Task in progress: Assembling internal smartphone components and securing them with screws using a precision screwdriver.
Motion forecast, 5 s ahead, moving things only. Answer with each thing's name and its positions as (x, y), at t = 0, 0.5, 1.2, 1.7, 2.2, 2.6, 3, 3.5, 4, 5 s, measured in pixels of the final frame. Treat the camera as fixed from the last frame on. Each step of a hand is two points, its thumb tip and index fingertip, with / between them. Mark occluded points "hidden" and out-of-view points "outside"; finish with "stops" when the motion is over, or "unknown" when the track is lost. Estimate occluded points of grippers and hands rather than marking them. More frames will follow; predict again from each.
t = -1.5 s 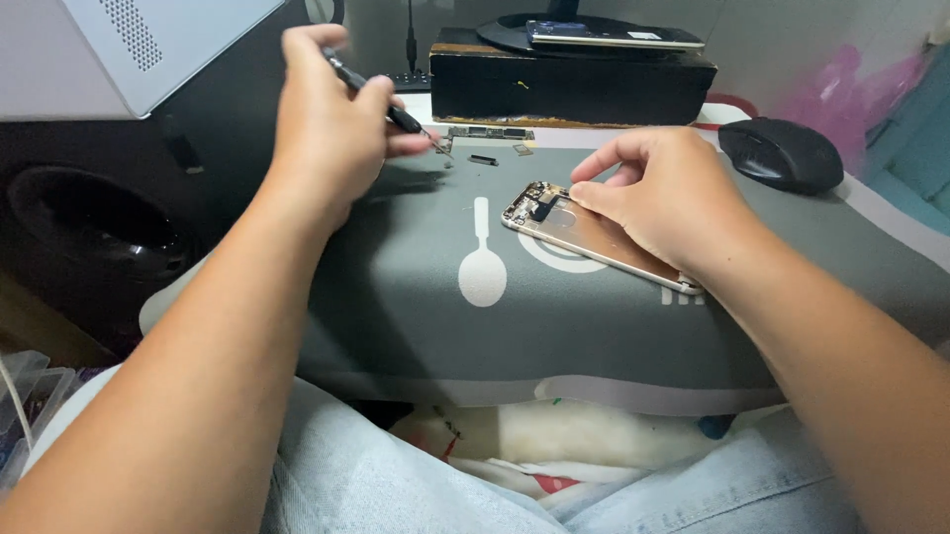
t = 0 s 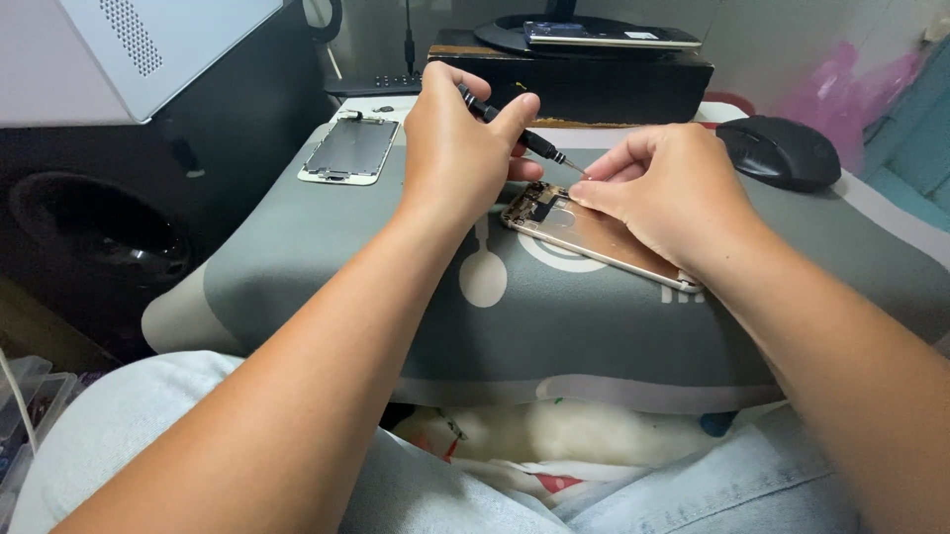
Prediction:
black precision screwdriver: (522, 136) (525, 135) (523, 137) (516, 120) (523, 166) (544, 185) (545, 185) hidden hidden hidden
left hand: (531, 99)/(485, 99) (530, 98)/(484, 96) (532, 102)/(486, 97) (522, 80)/(479, 94) (519, 170)/(521, 164) (529, 181)/(525, 181) (529, 182)/(525, 185) (549, 173)/(537, 182) (549, 164)/(542, 182) (547, 161)/(542, 176)
right hand: (571, 190)/(583, 190) (572, 191)/(581, 193) (571, 189)/(581, 193) (579, 189)/(580, 194) (610, 185)/(608, 186) (609, 185)/(609, 182) (607, 183)/(609, 180) (607, 183)/(605, 180) stops

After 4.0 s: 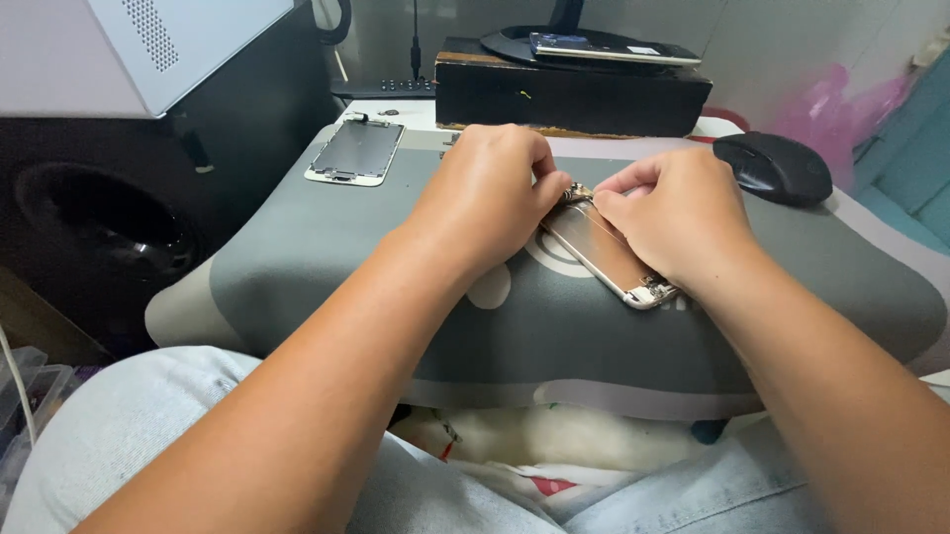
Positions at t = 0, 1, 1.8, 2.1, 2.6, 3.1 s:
left hand: (553, 173)/(545, 189) (551, 169)/(545, 184) (553, 179)/(543, 191) (562, 195)/(552, 187) (550, 181)/(545, 190) (567, 190)/(550, 203)
right hand: (610, 194)/(606, 190) (608, 198)/(601, 194) (608, 196)/(603, 195) (606, 196)/(602, 193) (607, 195)/(601, 192) (609, 196)/(595, 209)

